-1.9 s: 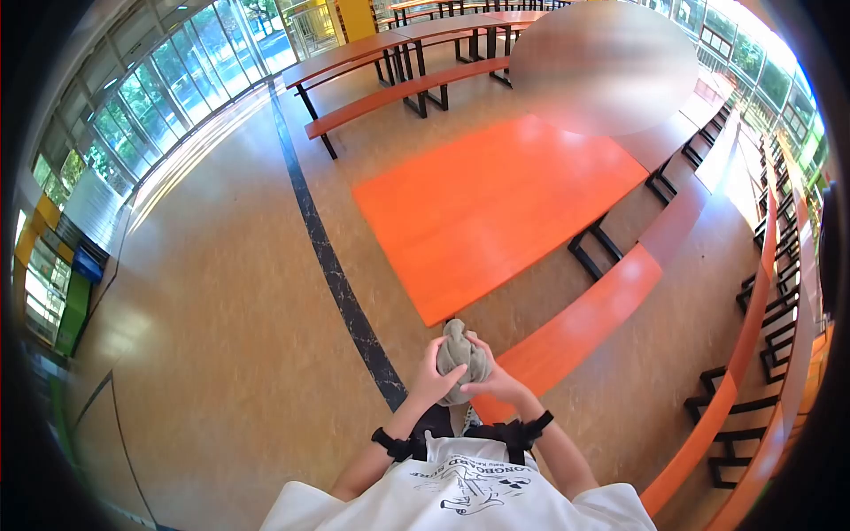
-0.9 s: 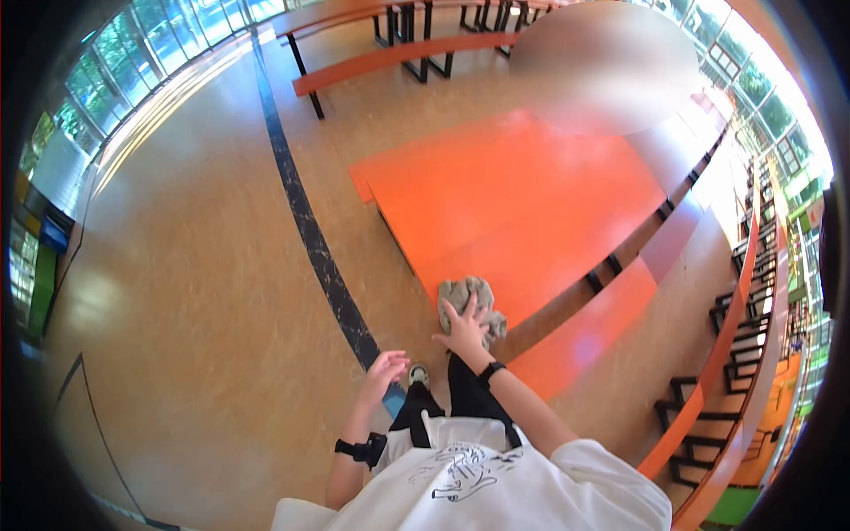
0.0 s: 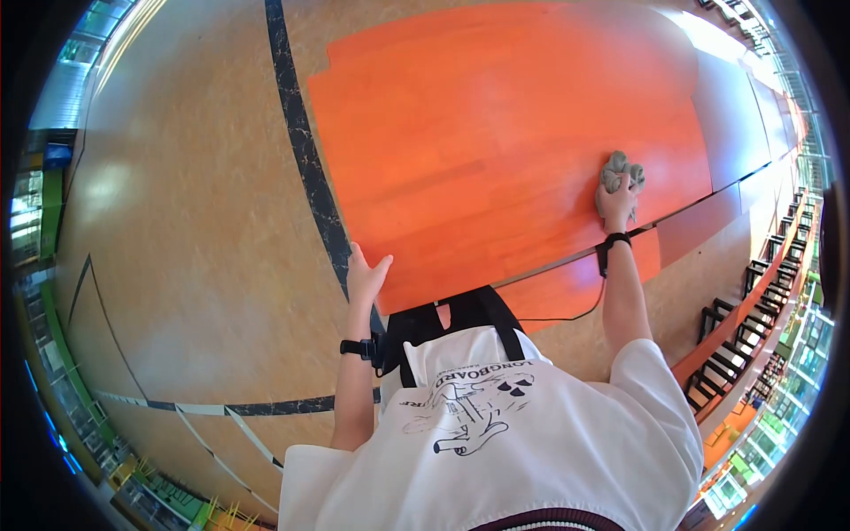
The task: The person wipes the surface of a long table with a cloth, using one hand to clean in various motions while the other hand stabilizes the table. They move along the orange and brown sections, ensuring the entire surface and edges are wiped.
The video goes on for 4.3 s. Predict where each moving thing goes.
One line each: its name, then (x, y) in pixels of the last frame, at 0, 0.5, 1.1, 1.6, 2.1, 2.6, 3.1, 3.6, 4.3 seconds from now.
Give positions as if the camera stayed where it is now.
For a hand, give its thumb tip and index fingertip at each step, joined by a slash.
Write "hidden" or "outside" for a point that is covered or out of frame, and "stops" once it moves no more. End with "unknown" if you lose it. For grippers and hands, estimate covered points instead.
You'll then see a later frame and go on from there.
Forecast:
gray cleaning cloth: (620, 179) (384, 213) (469, 165) (672, 176) (655, 176) (499, 237) (598, 203) (708, 173) (627, 145)
left hand: (390, 257)/(353, 242) (357, 263)/(352, 251) (369, 266)/(357, 263) (372, 253)/(347, 268) (382, 257)/(352, 264) (380, 260)/(352, 271) (435, 255)/(399, 251) (540, 239)/(483, 228) (545, 234)/(499, 224)
right hand: (603, 186)/(617, 173) (383, 252)/(370, 234) (476, 196)/(464, 178) (661, 183)/(671, 172) (640, 187)/(650, 172) (504, 276)/(491, 262) (609, 229)/(603, 218) (699, 173)/(708, 166) (617, 166)/(620, 145)

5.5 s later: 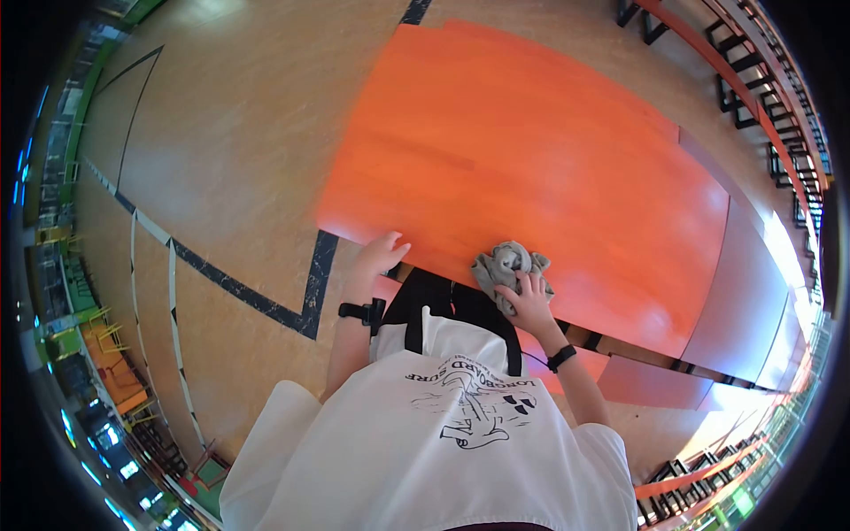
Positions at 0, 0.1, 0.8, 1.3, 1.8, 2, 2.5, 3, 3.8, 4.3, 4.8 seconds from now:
gray cleaning cloth: (511, 271) (509, 271) (356, 210) stops
left hand: (407, 245)/(396, 233) (406, 245)/(395, 235) (325, 237)/(322, 225) (351, 232)/(341, 223) (333, 220)/(329, 215) stops
right hand: (508, 309)/(499, 289) (505, 307)/(495, 287) (364, 245)/(342, 228) (356, 242)/(348, 222) (366, 246)/(351, 223) (367, 247)/(353, 223) (366, 246)/(353, 223) (366, 245)/(352, 221) (362, 246)/(347, 222) stops

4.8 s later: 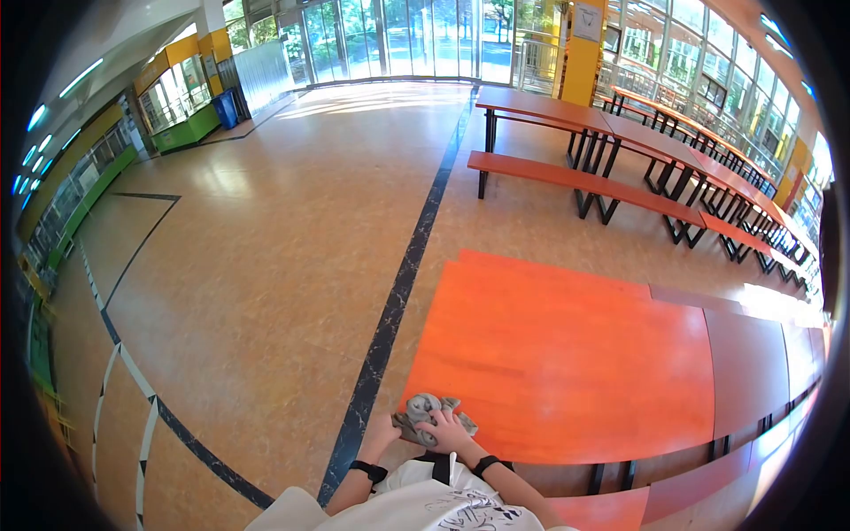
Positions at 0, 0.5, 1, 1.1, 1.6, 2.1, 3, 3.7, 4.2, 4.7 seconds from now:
gray cleaning cloth: (430, 417) (431, 417) (431, 416) (431, 417) (429, 416) (421, 420) (420, 402) (475, 386) (582, 405) (566, 361)
left hand: (400, 431)/(393, 420) (402, 426)/(394, 413) (402, 424)/(394, 412) (401, 424)/(393, 411) (405, 424)/(395, 412) (395, 441)/(390, 434) (410, 429)/(400, 412) (417, 398)/(404, 395) (408, 384)/(408, 396) (408, 385)/(405, 397)
right hand: (429, 446)/(416, 426) (429, 445)/(416, 425) (430, 445)/(417, 425) (430, 446)/(417, 425) (431, 446)/(417, 427) (429, 447)/(411, 430) (422, 429)/(415, 408) (473, 405)/(476, 384) (576, 414)/(593, 400) (554, 360)/(572, 341)

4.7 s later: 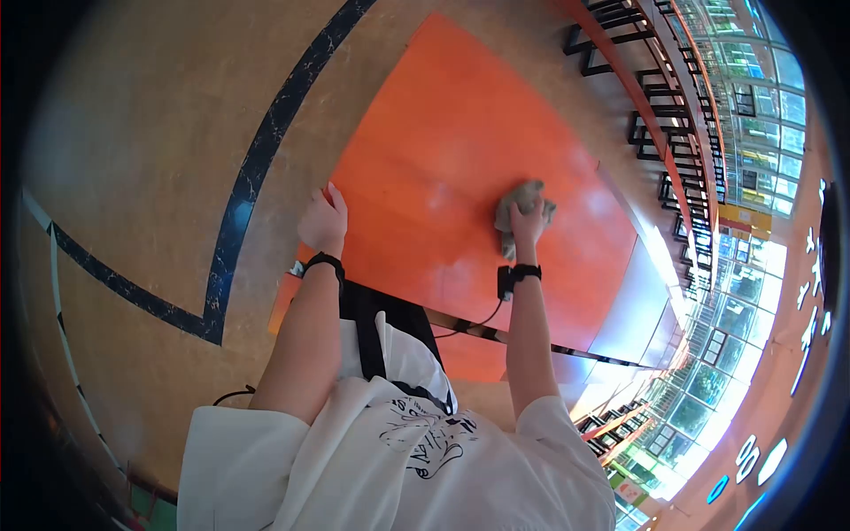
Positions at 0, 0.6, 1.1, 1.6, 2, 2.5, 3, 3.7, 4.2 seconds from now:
gray cleaning cloth: (523, 212) (410, 135) (572, 261) (580, 291) stops
left hand: (330, 184)/(321, 198) (332, 184)/(321, 195) (318, 180)/(302, 182) (305, 181)/(289, 184) (304, 185)/(290, 190) (321, 184)/(311, 194) (317, 186)/(309, 198) stops
right hand: (512, 203)/(538, 193) (393, 155)/(406, 129) (566, 261)/(586, 258) (578, 283)/(589, 295) stops

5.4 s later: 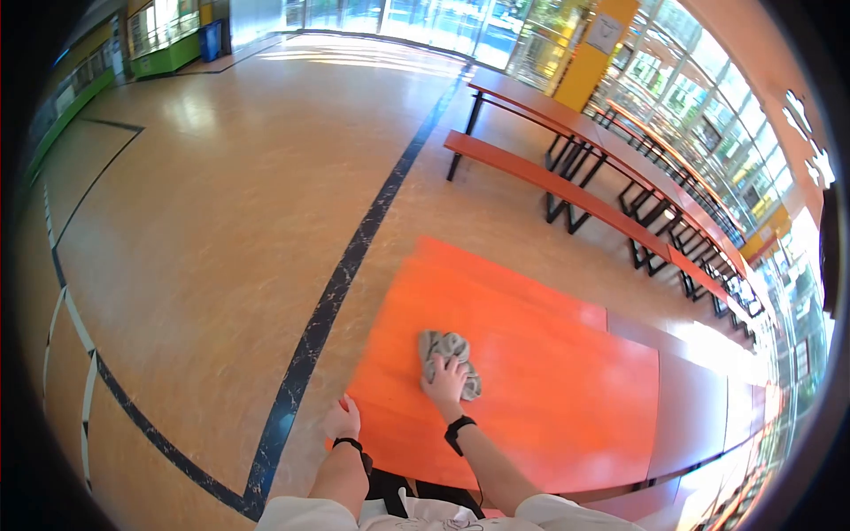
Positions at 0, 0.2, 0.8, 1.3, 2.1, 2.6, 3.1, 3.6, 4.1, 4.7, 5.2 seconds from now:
gray cleaning cloth: (448, 361) (443, 377) (549, 463) (554, 454) stops
left hand: (345, 396)/(342, 407) (345, 394)/(341, 404) (348, 394)/(338, 402) (350, 397)/(342, 408) (346, 396)/(340, 407) (345, 394)/(340, 406) (346, 395)/(341, 404) (337, 393)/(325, 388) (484, 471)/(488, 452) (424, 462)/(436, 484) (397, 521)/(398, 527)
right hand: (425, 377)/(436, 356) (428, 401)/(433, 379) (534, 475)/(553, 463) (538, 456)/(563, 449) (538, 456)/(557, 451) stops

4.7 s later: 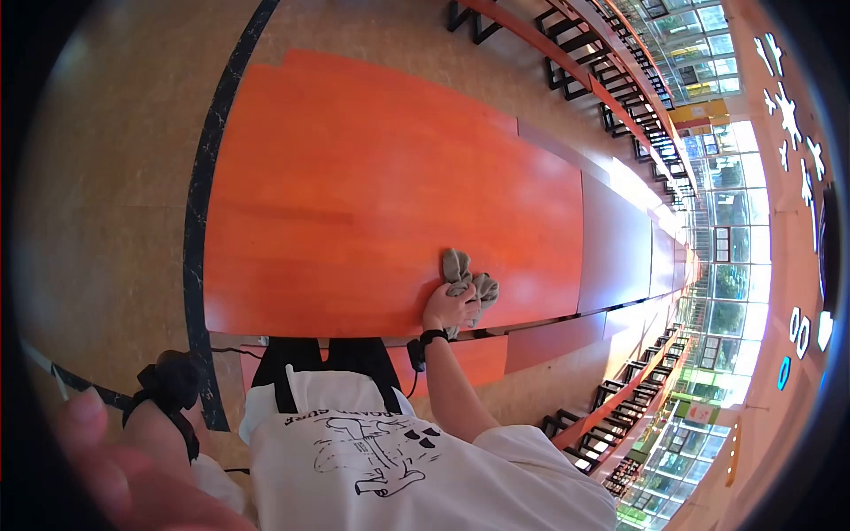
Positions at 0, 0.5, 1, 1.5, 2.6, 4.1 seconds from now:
gray cleaning cloth: (467, 284) (467, 284) (468, 284) (462, 284) (284, 108) (476, 238)
right hand: (452, 286)/(472, 286) (453, 286)/(472, 287) (452, 286)/(473, 285) (451, 296)/(472, 279) (277, 128)/(273, 101) (458, 251)/(477, 233)

